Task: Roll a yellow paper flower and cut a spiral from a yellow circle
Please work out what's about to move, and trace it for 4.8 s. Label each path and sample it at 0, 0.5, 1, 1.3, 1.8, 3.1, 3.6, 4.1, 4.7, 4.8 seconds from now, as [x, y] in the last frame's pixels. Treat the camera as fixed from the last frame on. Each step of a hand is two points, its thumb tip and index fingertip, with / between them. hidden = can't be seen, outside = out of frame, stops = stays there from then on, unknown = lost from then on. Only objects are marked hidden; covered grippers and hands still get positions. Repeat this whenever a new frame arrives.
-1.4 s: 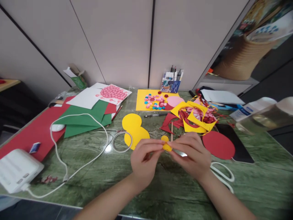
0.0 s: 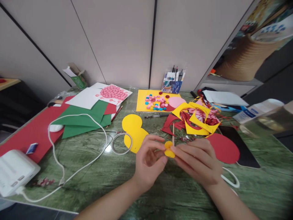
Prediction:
small yellow rolled paper flower: [169, 153] [168, 148] [168, 144] [168, 145] [169, 144] [166, 145] [165, 145] [164, 143] [167, 144] [167, 144]
left hand: [167, 158]/[165, 150] [166, 152]/[169, 146] [163, 147]/[168, 142] [163, 148]/[169, 144] [167, 152]/[168, 140] [164, 143]/[163, 140] [162, 142]/[160, 139] [160, 143]/[164, 140] [165, 149]/[169, 142] [165, 149]/[169, 143]
right hand: [177, 152]/[172, 148] [173, 148]/[170, 144] [170, 146]/[169, 141] [172, 147]/[171, 143] [174, 145]/[173, 143] [171, 146]/[170, 145] [170, 147]/[169, 144] [168, 146]/[168, 146] [170, 145]/[171, 144] [170, 145]/[171, 143]

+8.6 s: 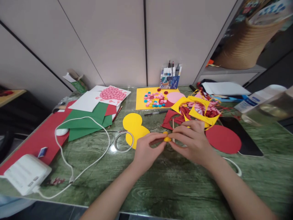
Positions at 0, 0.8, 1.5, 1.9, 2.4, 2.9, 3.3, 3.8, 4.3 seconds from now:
left hand: [165, 143]/[167, 136] [168, 144]/[167, 136] [167, 143]/[166, 140] [168, 142]/[160, 137] [164, 138]/[160, 136] [162, 137]/[158, 135] [161, 139]/[158, 137] [160, 141]/[158, 138] [160, 141]/[159, 138]

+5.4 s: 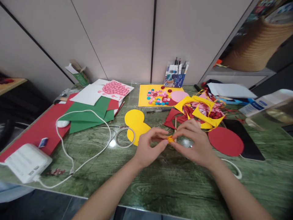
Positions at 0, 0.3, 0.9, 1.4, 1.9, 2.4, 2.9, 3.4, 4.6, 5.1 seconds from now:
left hand: [168, 142]/[168, 135] [167, 137]/[166, 136] [164, 137]/[162, 136] [162, 136]/[161, 135] [163, 136]/[162, 135] [163, 138]/[166, 136] [164, 139]/[167, 136] [166, 139]/[170, 136] [170, 142]/[164, 132] [171, 145]/[165, 132]
right hand: [171, 141]/[174, 141] [171, 141]/[173, 141] [170, 144]/[171, 145] [170, 144]/[168, 147] [168, 142]/[169, 143] [170, 141]/[171, 141] [170, 142]/[172, 142] [169, 143]/[173, 143] [170, 141]/[170, 138] [173, 142]/[172, 138]

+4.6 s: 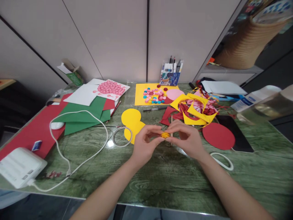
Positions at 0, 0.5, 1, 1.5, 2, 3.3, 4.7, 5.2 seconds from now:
small yellow rolled paper flower: [166, 135] [167, 137] [162, 129] [162, 131] [160, 130] stops
left hand: [165, 139]/[160, 129] [167, 141]/[160, 130] [163, 134]/[158, 127] [162, 132]/[160, 129] [161, 132]/[158, 129] [160, 131]/[159, 127] [163, 134]/[161, 129] [161, 132]/[160, 128]
right hand: [166, 138]/[166, 135] [168, 138]/[168, 135] [163, 131]/[164, 132] [164, 128]/[165, 132] [164, 133]/[162, 133] [162, 131]/[161, 131] stops

